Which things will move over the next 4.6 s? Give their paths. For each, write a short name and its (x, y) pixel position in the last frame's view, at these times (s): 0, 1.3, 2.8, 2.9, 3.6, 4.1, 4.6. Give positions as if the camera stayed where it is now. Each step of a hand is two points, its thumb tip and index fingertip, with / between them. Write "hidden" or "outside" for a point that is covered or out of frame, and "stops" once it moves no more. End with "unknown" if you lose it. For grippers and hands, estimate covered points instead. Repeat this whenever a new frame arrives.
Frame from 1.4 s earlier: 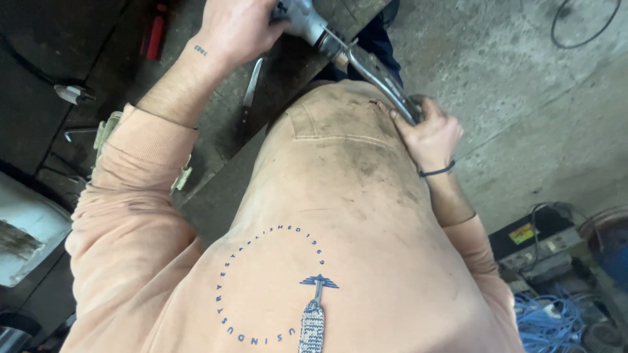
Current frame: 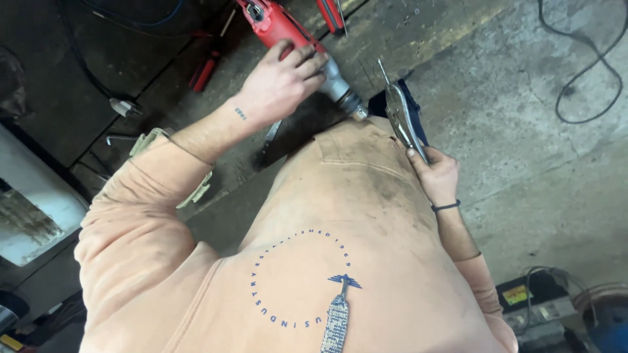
red and silver electric drill: (312, 55) (274, 75) (335, 60) (338, 62) (354, 72) (356, 76) (357, 79)
steel locking pliers with chuck key: (404, 118) (389, 130) (425, 142) (410, 138) (401, 139) stops
right hand: (410, 152)/(418, 154) (402, 156)/(405, 151) (408, 191)/(425, 135) (411, 197)/(419, 140) (414, 157)/(406, 159) stops

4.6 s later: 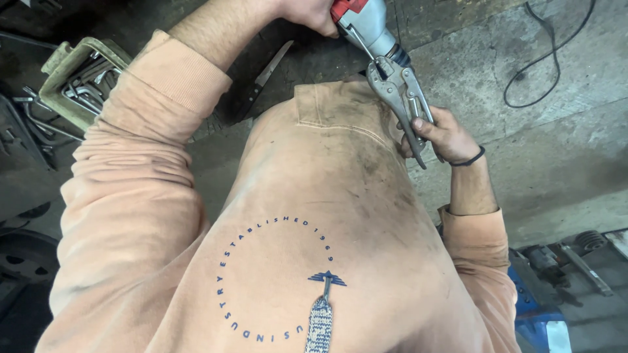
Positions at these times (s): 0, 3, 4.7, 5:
red and silver electric drill: (355, 12) (377, 20) hidden hidden
steel locking pliers with chuck key: (402, 100) (418, 97) (427, 81) (420, 92)
left hand: (333, 35)/(346, 15) (361, 26)/(361, 13) unknown
right hand: (415, 122)/(406, 124) (410, 124)/(424, 113) (413, 98)/(445, 85) (412, 110)/(433, 79)

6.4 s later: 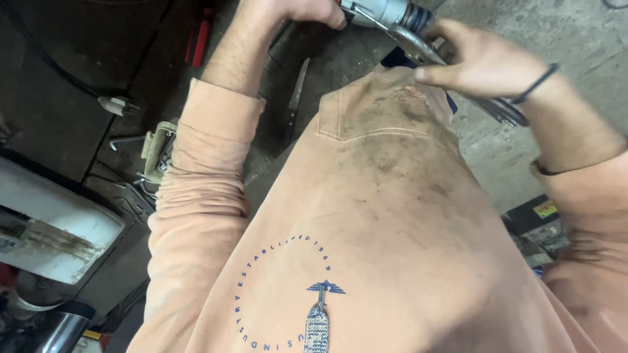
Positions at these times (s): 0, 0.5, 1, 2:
red and silver electric drill: (369, 9) (365, 9) (362, 11) (348, 11)
steel locking pliers with chuck key: (446, 69) (461, 73) (439, 43) (428, 32)
right hand: (423, 68)/(434, 25) (440, 68)/(434, 38) (430, 71)/outside (423, 42)/(446, 29)

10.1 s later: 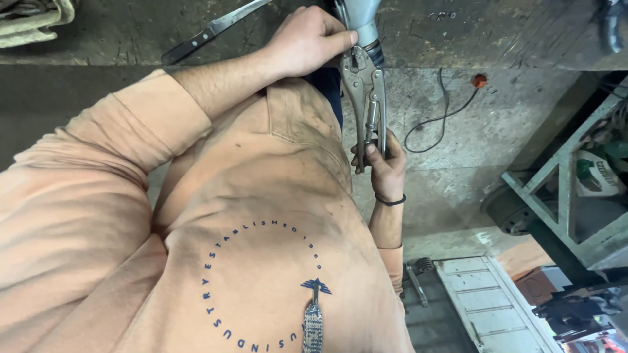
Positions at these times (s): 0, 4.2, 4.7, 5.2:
steel locking pliers with chuck key: (366, 103) (370, 111) (402, 92) (397, 92)
right hand: (370, 145)/(370, 132) (383, 133)/(374, 116) (387, 124)/(422, 104) (387, 117)/(408, 112)

